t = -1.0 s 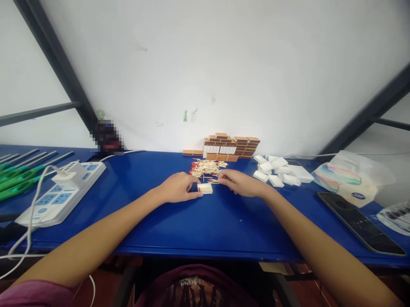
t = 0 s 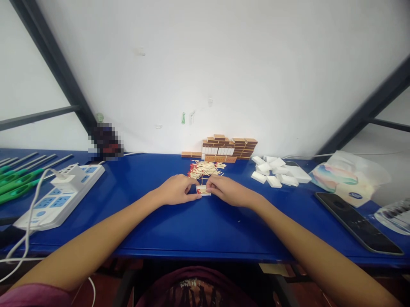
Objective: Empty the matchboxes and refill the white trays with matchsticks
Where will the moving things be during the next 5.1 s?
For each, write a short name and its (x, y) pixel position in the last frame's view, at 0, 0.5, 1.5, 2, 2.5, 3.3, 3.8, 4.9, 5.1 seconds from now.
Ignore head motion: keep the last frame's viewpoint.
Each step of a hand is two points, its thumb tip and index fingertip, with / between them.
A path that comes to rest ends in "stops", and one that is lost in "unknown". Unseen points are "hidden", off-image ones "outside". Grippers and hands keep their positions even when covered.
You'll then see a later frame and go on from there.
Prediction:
left hand: (202, 197)/(199, 190) (202, 197)/(199, 190) (202, 197)/(199, 190) (202, 197)/(200, 190) (202, 196)/(199, 190) (202, 197)/(198, 191) (201, 196)/(197, 191) (202, 187)/(201, 178) (202, 191)/(202, 181)
right hand: (208, 188)/(210, 192) (208, 189)/(209, 192) (208, 189)/(212, 192) (209, 191)/(215, 194) (209, 191)/(212, 193) (204, 189)/(207, 184) (204, 183)/(205, 183) (208, 180)/(209, 182) (206, 183)/(209, 186)

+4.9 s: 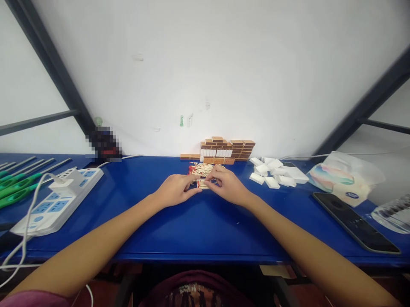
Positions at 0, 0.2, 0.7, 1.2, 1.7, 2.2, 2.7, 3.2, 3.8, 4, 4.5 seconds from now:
white matchbox tray with matches: (203, 184) (204, 188) (203, 191) (204, 191) (204, 191) (203, 190) (202, 194) (203, 194) (203, 191) (203, 185) (202, 185)
left hand: (201, 190)/(200, 180) (201, 193)/(201, 184) (201, 197)/(197, 191) (202, 198)/(199, 189) (201, 197)/(198, 189) (200, 195)/(198, 188) (201, 201)/(198, 193) (201, 200)/(198, 193) (202, 198)/(197, 191) (202, 192)/(198, 186) (200, 190)/(196, 185)
right hand: (206, 182)/(207, 184) (204, 185)/(208, 188) (205, 191)/(206, 192) (204, 190)/(207, 192) (204, 190)/(216, 196) (210, 178)/(219, 185) (211, 187)/(212, 186) (213, 178)/(214, 179) (209, 175)/(210, 176) (204, 179)/(207, 180) (212, 183)/(213, 185)

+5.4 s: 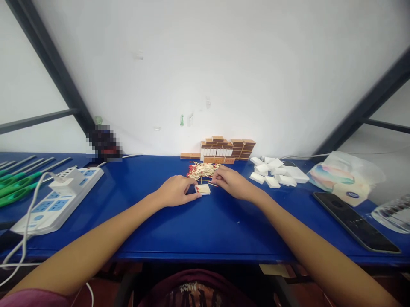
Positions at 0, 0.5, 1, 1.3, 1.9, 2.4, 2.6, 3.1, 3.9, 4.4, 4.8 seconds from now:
right hand: (213, 181)/(214, 184) (219, 177)/(219, 179) (215, 181)/(218, 181) (215, 181)/(216, 178) (215, 180)/(217, 182) (217, 176)/(218, 178) (215, 179)/(217, 182) (223, 178)/(225, 180) (217, 181)/(220, 183) stops

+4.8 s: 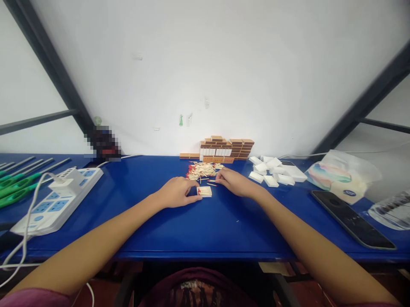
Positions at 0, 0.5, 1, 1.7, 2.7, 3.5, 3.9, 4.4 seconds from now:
small bunch of red-tipped matchsticks: (211, 181) (204, 187) (203, 189) hidden hidden hidden hidden hidden
red-tipped matchstick: hidden hidden hidden (204, 178) (205, 181) (202, 190) (202, 190) hidden
right hand: (217, 179)/(218, 182) (210, 185)/(210, 187) (208, 189)/(209, 189) (207, 176)/(212, 180) (211, 182)/(212, 184) (207, 189)/(208, 192) stops

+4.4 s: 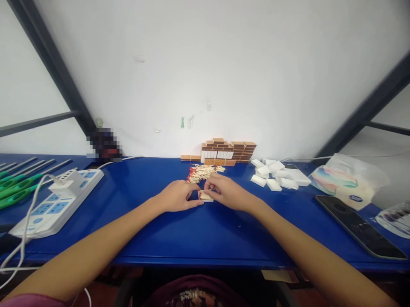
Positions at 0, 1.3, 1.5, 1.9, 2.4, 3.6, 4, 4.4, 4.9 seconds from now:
red-tipped matchstick: hidden hidden hidden hidden hidden (221, 169) (204, 185) (204, 190) (206, 190)
right hand: (206, 191)/(208, 194) (213, 181)/(212, 183) (208, 181)/(205, 184) (205, 178)/(207, 180) (215, 177)/(215, 180) (226, 171)/(227, 173) (209, 184)/(211, 187) (208, 189)/(209, 190) (212, 189)/(215, 192)

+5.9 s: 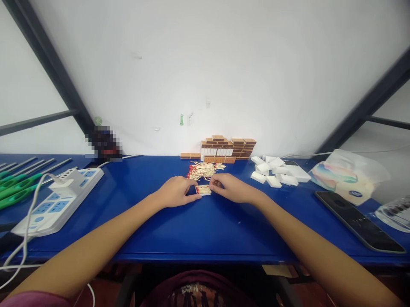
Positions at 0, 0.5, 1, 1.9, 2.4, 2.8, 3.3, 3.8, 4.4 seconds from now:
red-tipped matchstick: (206, 188) (207, 189) (211, 192) (206, 195) (211, 199) (210, 199) (205, 187) hidden hidden
right hand: (211, 187)/(214, 191) (210, 185)/(215, 187) (208, 189)/(216, 195) (209, 194)/(212, 195) (208, 187)/(209, 188) (210, 197)/(210, 198) (206, 189)/(211, 192) (204, 193)/(208, 195) (203, 197)/(205, 199)

